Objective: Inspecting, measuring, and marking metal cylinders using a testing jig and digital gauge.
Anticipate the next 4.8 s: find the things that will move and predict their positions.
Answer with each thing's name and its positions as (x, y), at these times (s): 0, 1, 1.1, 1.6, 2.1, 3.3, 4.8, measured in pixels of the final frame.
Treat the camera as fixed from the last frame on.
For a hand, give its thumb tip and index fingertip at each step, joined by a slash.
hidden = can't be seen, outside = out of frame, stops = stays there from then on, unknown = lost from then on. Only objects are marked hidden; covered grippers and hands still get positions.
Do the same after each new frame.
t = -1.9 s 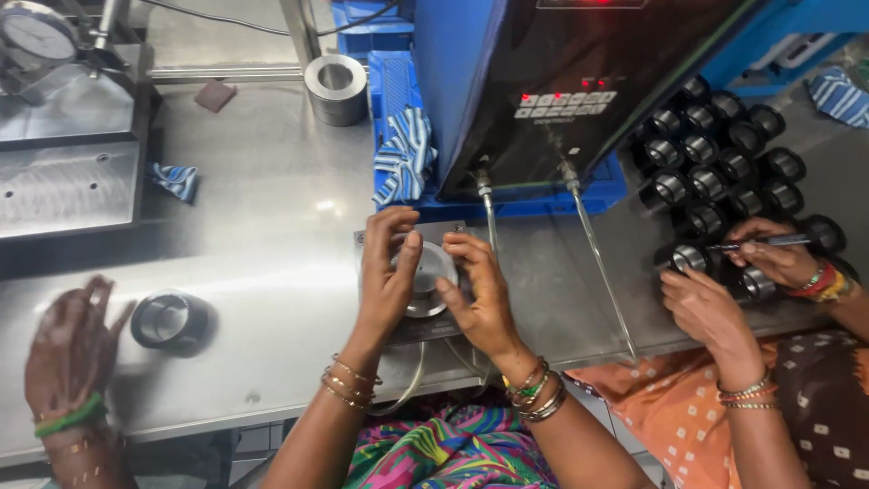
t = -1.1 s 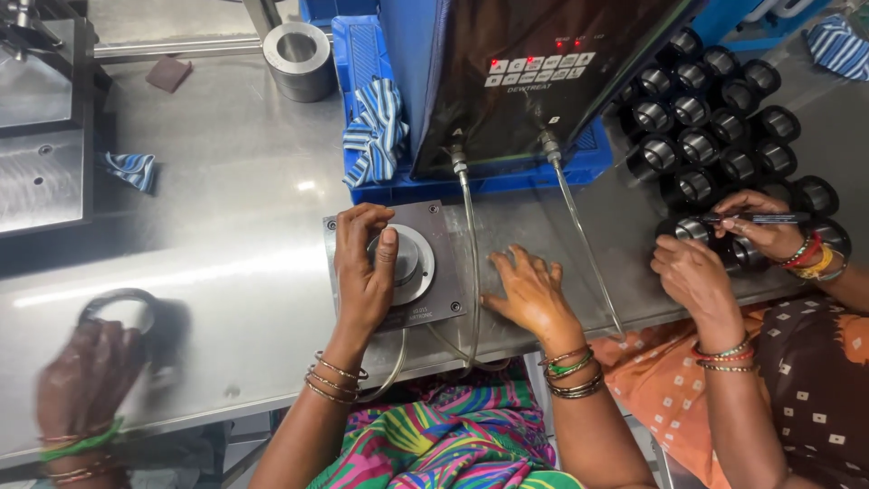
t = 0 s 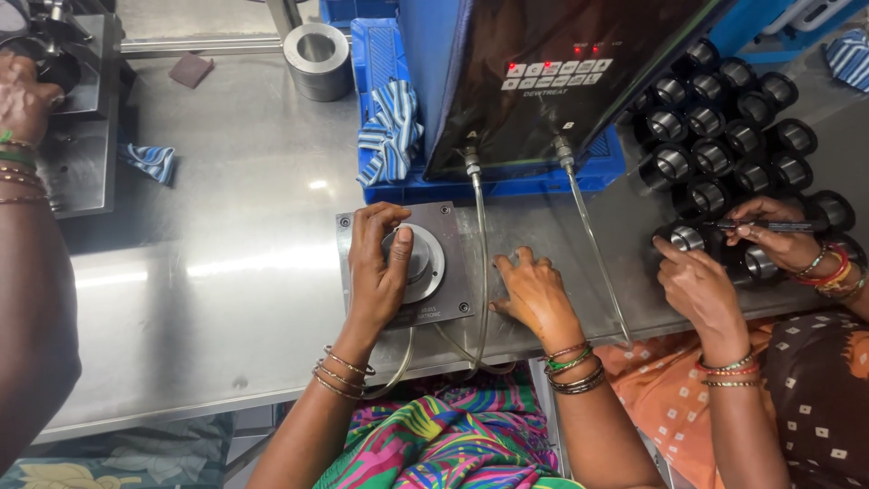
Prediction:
black metal ring: (683, 239) (683, 239) (683, 239) (683, 239) (683, 239) (537, 274) (404, 276)
left hand: (407, 228)/(407, 215) (374, 311)/(380, 282) (399, 313)/(409, 282) (498, 296)/(489, 254) (115, 229)/(80, 194) (356, 219)/(380, 217) (439, 313)/(420, 233)
right hand: (493, 307)/(499, 259) (675, 269)/(681, 278) (707, 260)/(702, 262) (673, 251)/(675, 247) (496, 310)/(507, 265) (530, 269)/(547, 234) (444, 311)/(451, 289)

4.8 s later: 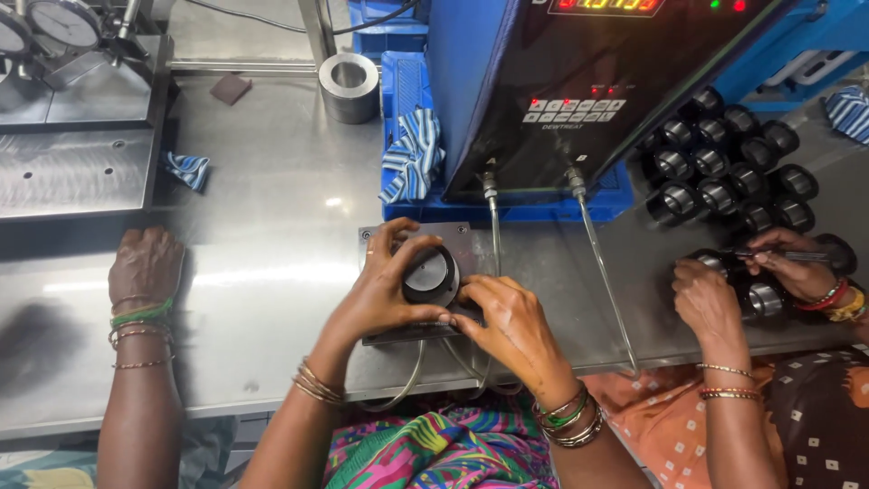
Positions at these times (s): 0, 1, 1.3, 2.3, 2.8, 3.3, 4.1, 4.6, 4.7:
black metal ring: (428, 272) (311, 250) (233, 304) (180, 307) (180, 307) (180, 307) (180, 307) hidden hidden
black metal ring: (709, 266) (709, 266) (709, 266) (709, 266) (709, 266) (709, 266) (519, 272) (372, 283) (373, 283)
left hand: (449, 320)/(437, 243) (348, 256)/(303, 228) (264, 304)/(232, 281) (415, 229)/(416, 225) (416, 229)/(417, 224) (416, 229)/(415, 225) (393, 224)/(410, 221) (349, 226)/(381, 204) (346, 225)/(380, 205)
right hand: (454, 319)/(462, 298) (454, 308)/(465, 292) (454, 308)/(465, 289) (459, 306)/(468, 287) (457, 306)/(467, 287) (573, 287)/(557, 273) (511, 285)/(536, 241) (394, 294)/(405, 229) (395, 296)/(403, 228)

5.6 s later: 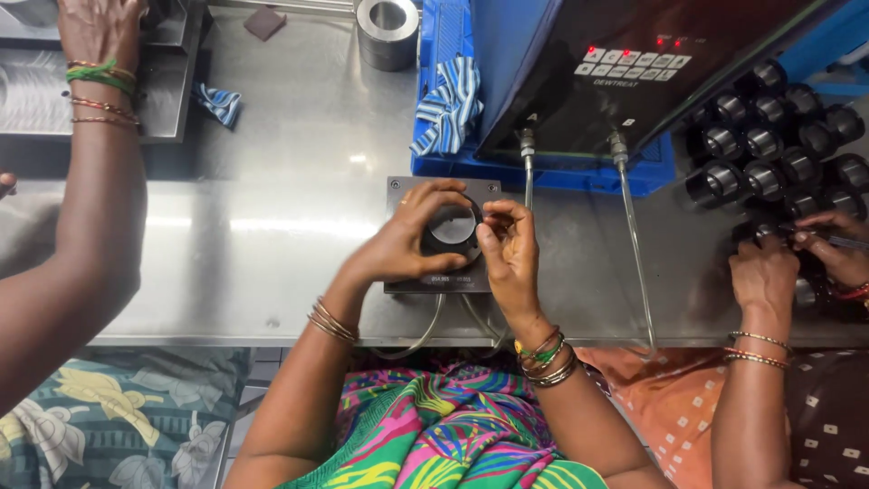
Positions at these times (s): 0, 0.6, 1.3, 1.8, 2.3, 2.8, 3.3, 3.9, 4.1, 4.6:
black metal ring: (449, 224) (471, 224) (417, 191) (258, 211) (132, 228) stops
black metal ring: hidden (774, 236) (774, 236) (774, 236) (610, 236) (497, 224) (435, 218) (455, 223) (456, 225) (463, 227)
left hand: (469, 267)/(466, 199) (474, 271)/(462, 195) (446, 225)/(409, 164) (269, 233)/(239, 206) (466, 199)/(460, 187) (412, 186)/(432, 177) (461, 228)/(422, 167) (466, 272)/(449, 177) (462, 272)/(456, 187) (474, 271)/(464, 188)
right hand: (484, 228)/(496, 205) (490, 233)/(498, 214) (499, 235)/(504, 218) (504, 236)/(513, 218) (574, 242)/(622, 217) (469, 250)/(506, 188) (474, 237)/(500, 185) (535, 244)/(549, 222) (524, 274)/(539, 238) (515, 285)/(535, 241)

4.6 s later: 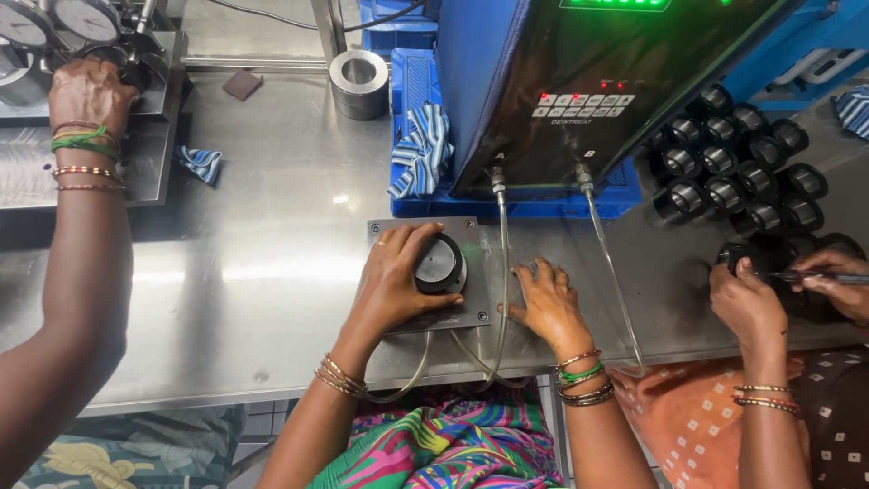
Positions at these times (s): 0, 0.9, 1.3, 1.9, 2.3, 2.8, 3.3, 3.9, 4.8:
black metal ring: (437, 262) (200, 283) (147, 291) stops
black metal ring: (737, 261) (737, 261) (737, 261) (737, 261) (590, 253) (470, 258) (396, 261) (435, 262) (440, 259)
left hand: (457, 302)/(439, 223) (240, 284)/(194, 265) (413, 236)/(396, 208) (426, 225)/(422, 214) (425, 223)/(417, 208) (391, 218)/(407, 205) (362, 218)/(399, 205) (441, 309)/(447, 238) (458, 288)/(442, 226)
right hand: (501, 311)/(517, 267) (545, 302)/(546, 275) (541, 281)/(534, 252) (570, 274)/(572, 259) (560, 269)/(602, 239) (457, 289)/(494, 222) (428, 279)/(451, 208) (483, 256)/(485, 234) (485, 256)/(489, 234)

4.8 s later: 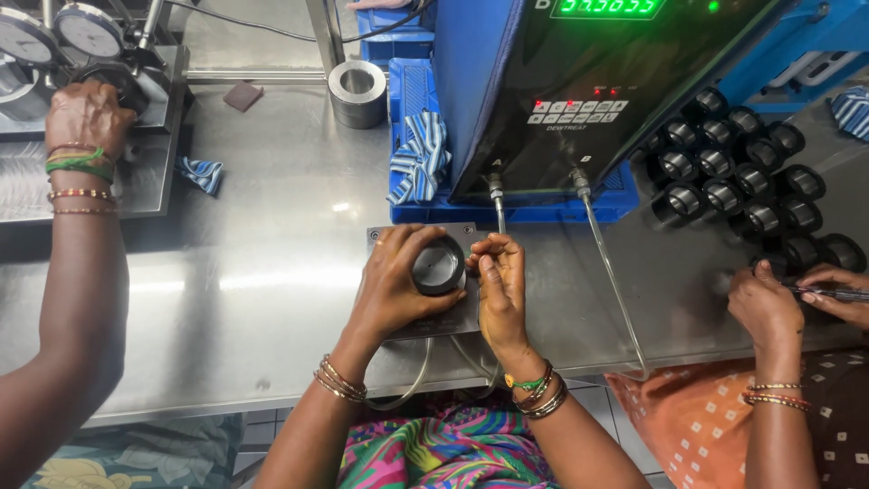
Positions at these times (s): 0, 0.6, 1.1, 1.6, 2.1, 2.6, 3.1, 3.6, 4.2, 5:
black metal ring: (437, 265) (234, 299) (147, 305) (147, 305) (147, 305) (147, 305) (147, 305) (147, 305) (147, 305) hidden
black metal ring: (769, 266) (769, 266) (769, 266) (604, 263) (443, 266) (406, 268) (433, 265) (441, 269) (438, 260) (169, 300)
black metal ring: hidden hidden hidden hidden hidden hidden hidden hidden (692, 281) (605, 266)
left hand: (458, 292)/(441, 231) (267, 302)/(216, 275) (432, 242)/(413, 211) (428, 235)/(422, 221) (388, 232)/(407, 218) (431, 272)/(404, 223) (454, 300)/(430, 228) (457, 312)/(438, 234) (457, 290)/(440, 232) (265, 270)/(233, 254)
right hand: (485, 260)/(489, 238) (490, 258)/(493, 234) (538, 258)/(541, 242) (576, 269)/(620, 241) (431, 282)/(459, 223) (468, 256)/(487, 224) (524, 304)/(535, 271) (510, 335)/(521, 281) (510, 333)/(519, 279) (570, 272)/(606, 248)

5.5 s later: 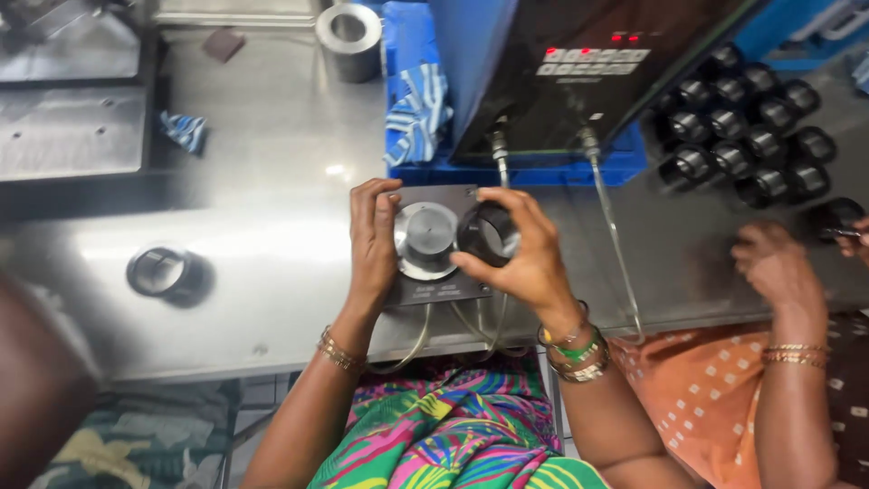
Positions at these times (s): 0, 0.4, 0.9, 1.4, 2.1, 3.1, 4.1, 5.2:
black metal ring: (489, 234) (386, 240) (390, 242) (422, 246) (438, 246) (248, 268) (140, 272) (140, 272)
black metal ring: hidden hidden (764, 243) (764, 243) (764, 243) (764, 243) (764, 243) (520, 249)
left hand: (383, 197)/(399, 185) (363, 199)/(386, 185) (386, 210)/(394, 190) (449, 289)/(441, 216) (443, 291)/(443, 219) (286, 271)/(243, 246) (416, 207)/(417, 201) (409, 203)/(410, 195)
right hand: (457, 258)/(484, 194) (398, 260)/(400, 198) (403, 261)/(415, 199) (521, 287)/(535, 244) (518, 309)/(534, 244) (516, 307)/(531, 241) (516, 309)/(533, 244) (509, 256)/(526, 216)

